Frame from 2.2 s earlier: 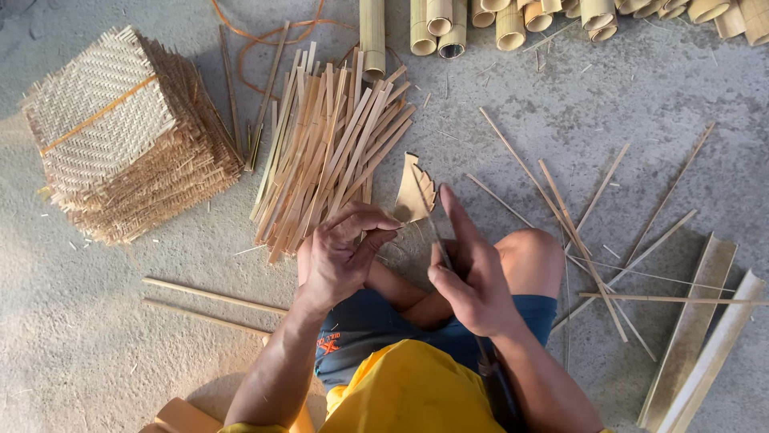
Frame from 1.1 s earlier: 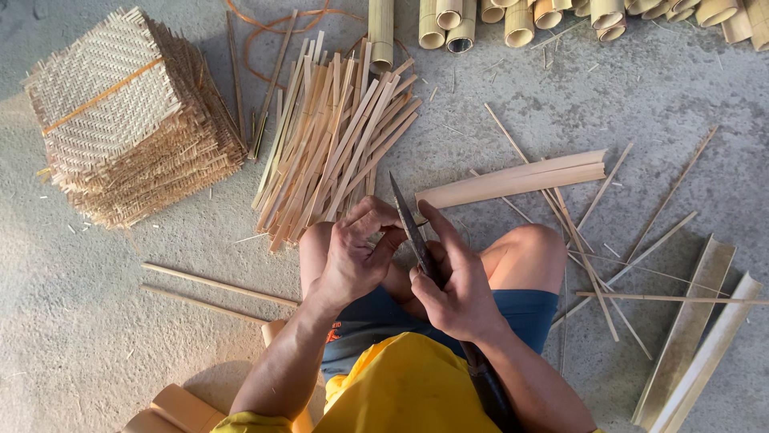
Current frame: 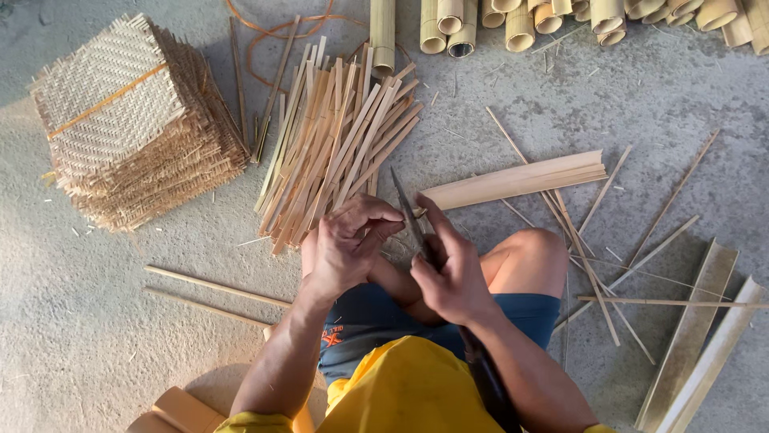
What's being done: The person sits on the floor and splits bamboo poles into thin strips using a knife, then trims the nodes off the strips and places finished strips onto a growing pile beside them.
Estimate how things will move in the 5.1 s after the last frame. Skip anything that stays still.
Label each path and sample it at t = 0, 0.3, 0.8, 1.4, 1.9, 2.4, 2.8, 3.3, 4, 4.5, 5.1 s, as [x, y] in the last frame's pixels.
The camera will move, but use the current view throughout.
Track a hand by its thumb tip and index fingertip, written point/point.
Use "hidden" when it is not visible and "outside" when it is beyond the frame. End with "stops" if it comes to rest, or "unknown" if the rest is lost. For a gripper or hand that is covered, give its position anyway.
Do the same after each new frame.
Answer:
long knife with black handle: [452, 301] [445, 306] [442, 307] [449, 303] [451, 304] [453, 304] [455, 316] [458, 304] [486, 320] [474, 304] [468, 304]
flat bamboo slat: [408, 218] [407, 223] [408, 225] [413, 213] [415, 212] [418, 211] [414, 209] [406, 197] [383, 175] [405, 155] [394, 153]
left hand: [396, 226]/[395, 218] [401, 234]/[395, 224] [401, 238]/[404, 225] [401, 227]/[400, 217] [408, 231]/[397, 216] [406, 233]/[405, 225] [399, 234]/[404, 226] [394, 204]/[392, 197] [379, 157]/[369, 143] [414, 157]/[404, 148] [405, 153]/[393, 140]
right hand: [419, 263]/[423, 197] [415, 278]/[432, 203] [410, 283]/[432, 207] [415, 260]/[434, 191] [421, 275]/[443, 196] [421, 273]/[442, 197] [418, 278]/[437, 188] [417, 241]/[433, 172] [442, 270]/[435, 226] [416, 223]/[413, 210] [405, 228]/[414, 228]

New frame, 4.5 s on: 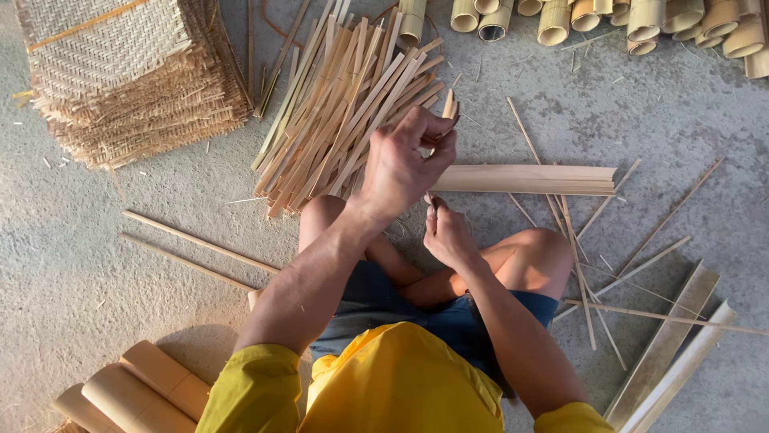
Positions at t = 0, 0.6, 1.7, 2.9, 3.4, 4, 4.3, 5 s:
long knife with black handle: [471, 296] [461, 293] [444, 293] stops
flat bamboo slat: [442, 132] [430, 128] [388, 213] [394, 209] [472, 232] [454, 235] [475, 242] [475, 263]
left hand: [450, 136]/[442, 124] [442, 131]/[433, 114] [395, 118]/[388, 104] [410, 129]/[404, 124] [316, 141]/[319, 131] [394, 265]/[390, 246] [363, 220]/[367, 225] [407, 347]/[400, 329]
right hand: [428, 207]/[426, 194] [414, 211]/[421, 212] [431, 172]/[432, 168] [400, 190]/[402, 183] [481, 182]/[482, 176] [442, 214]/[441, 209] [474, 198]/[458, 209] [499, 207]/[475, 231]

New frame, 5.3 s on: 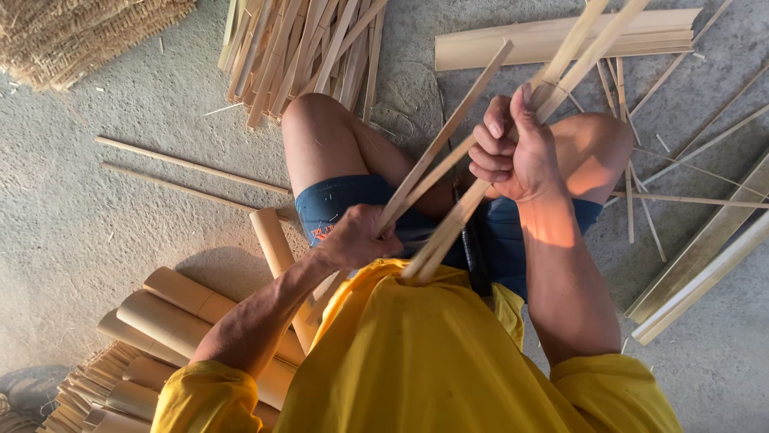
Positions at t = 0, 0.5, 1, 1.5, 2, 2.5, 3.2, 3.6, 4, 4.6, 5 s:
long knife with black handle: [461, 207] [461, 207] [461, 207] [461, 207] [461, 207] [467, 198] [608, 246] [602, 225] stops
flat bamboo slat: [511, 150] [523, 134] [591, 154] [492, 104] [479, 55] hidden hidden hidden hidden hidden hidden
wide curved bamboo slat: [565, 38] [565, 38] [565, 38] [565, 38] [565, 38] [565, 38] [585, 24] [654, 53] [600, 39] [464, 48] [530, 67]
left hand: [393, 238]/[380, 232] [314, 176]/[306, 179] [415, 150]/[463, 147] [427, 171]/[429, 164] [413, 139]/[403, 105] [412, 39]/outside [497, 64]/[498, 62] [452, 126]/[462, 118] [584, 57]/outside [492, 25]/[495, 8] [511, 61]/[510, 40]
right hand: [531, 90]/[502, 137] [527, 103]/[489, 119] [564, 144]/[528, 143] [518, 140]/[506, 137] [513, 93]/[489, 82] [444, 177]/[462, 141] [598, 212]/[618, 210] [756, 29]/[749, 15] [586, 63]/[605, 33] [620, 72]/[652, 53] [525, 72]/[538, 56]

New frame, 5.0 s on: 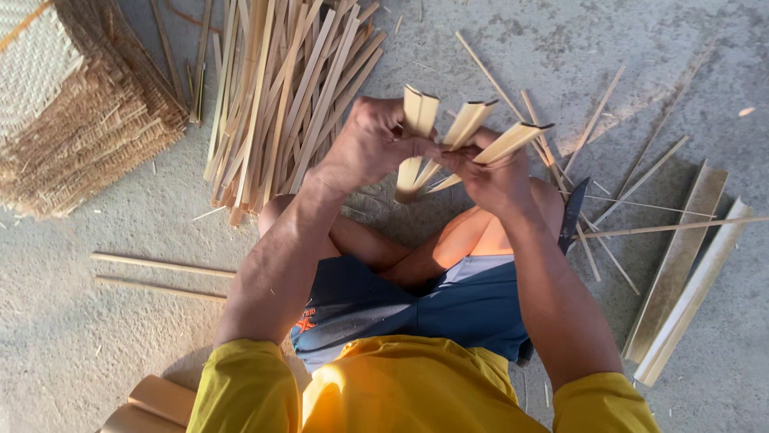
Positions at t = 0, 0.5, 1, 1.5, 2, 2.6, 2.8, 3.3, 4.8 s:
wide curved bamboo slat: [447, 147] [466, 149] [565, 105] [394, 197] [336, 230] [478, 191] [442, 184] [360, 175] hidden
left hand: [428, 146]/[423, 132] [442, 163]/[450, 140] [458, 221]/[434, 200] [398, 73]/[419, 82] [303, 82]/[321, 88] [265, 219]/[283, 221] [328, 225]/[329, 218] [351, 227]/[356, 230] [307, 221]/[316, 216]
right hand: [446, 151]/[453, 138] [435, 164]/[459, 148] [569, 60]/[561, 85] [424, 79]/[401, 92] [505, 91]/[478, 120] [489, 165]/[473, 178] [460, 163]/[439, 168] [385, 181]/[370, 177] [464, 175]/[490, 159]

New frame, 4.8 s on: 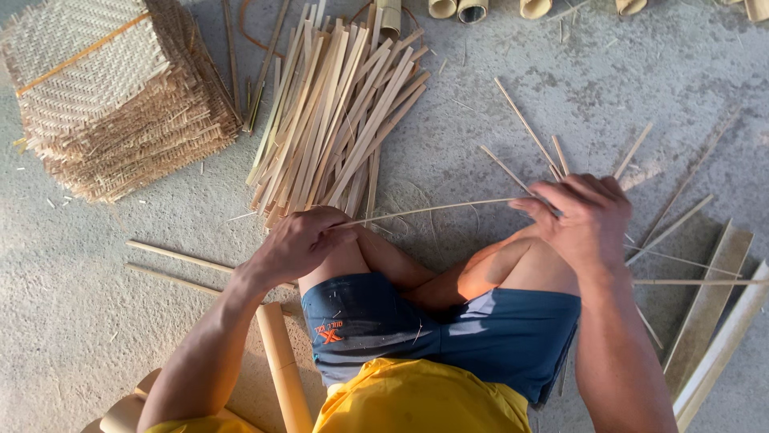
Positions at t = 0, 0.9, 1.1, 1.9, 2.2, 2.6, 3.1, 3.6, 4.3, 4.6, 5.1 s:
long knife with black handle: [567, 349] [567, 349] [567, 349] [582, 315] [650, 318] [631, 300] [541, 275] [502, 268] [490, 292] [489, 295] [470, 298]
hollow bamboo tube: [284, 379] [284, 379] [278, 374] [87, 71] [400, 86] [420, 112] [405, 123] [429, 129] [440, 125] [444, 133] [426, 138]
left hand: [353, 232]/[360, 230] [271, 213]/[217, 195] [284, 283]/[216, 282] [145, 114]/[81, 73] [413, 105]/[376, 58] [442, 146]/[411, 79] [434, 157]/[408, 81] [432, 160]/[428, 142] [445, 150]/[438, 130] [446, 162]/[438, 141] [433, 166]/[423, 147]
right hand: [505, 207]/[529, 195] [600, 311]/[626, 292] [604, 276]/[617, 270] [561, 297]/[572, 306] [648, 312]/[627, 320] [642, 290]/[614, 292] [530, 226]/[522, 182] [463, 217]/[472, 120] [447, 206]/[470, 128] [449, 215]/[461, 149] [423, 209]/[422, 168]

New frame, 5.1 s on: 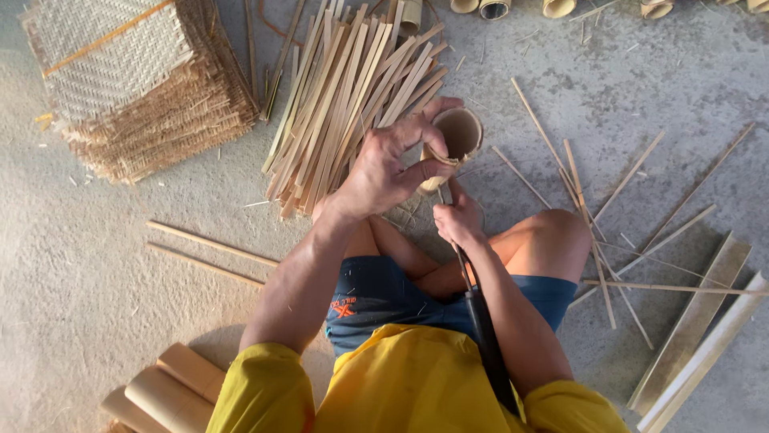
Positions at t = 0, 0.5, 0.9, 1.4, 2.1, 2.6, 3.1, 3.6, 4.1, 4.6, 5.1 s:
long knife with black handle: [475, 292] [497, 313] [500, 294] [499, 294] [482, 300] [478, 297] [501, 323] [541, 339] [518, 339] [513, 332] [523, 302]
hollow bamboo tube: [447, 150] [411, 143] [441, 161] [450, 163] [457, 151] [457, 149] [446, 129] [485, 125] [429, 230] stops
narrow bamboo strip: hidden hidden hidden hidden hidden hidden hidden hidden [392, 223] [346, 228] [401, 157]
left hand: [450, 173]/[442, 155] [419, 164]/[397, 134] [447, 187]/[438, 161] [452, 192]/[445, 172] [463, 177]/[457, 156] [462, 176]/[457, 154] [463, 160]/[438, 104] [488, 165]/[472, 124] [418, 221]/[409, 225] [320, 276]/[324, 256] [406, 159]/[401, 153]
right hand: [435, 206]/[436, 166] [459, 260]/[460, 198] [468, 240]/[485, 147] [468, 239]/[488, 150] [451, 217]/[462, 163] [434, 213]/[438, 167] [463, 250]/[466, 207] [523, 272]/[517, 240] [498, 272]/[490, 243] [500, 280]/[491, 245] [525, 247]/[484, 211]

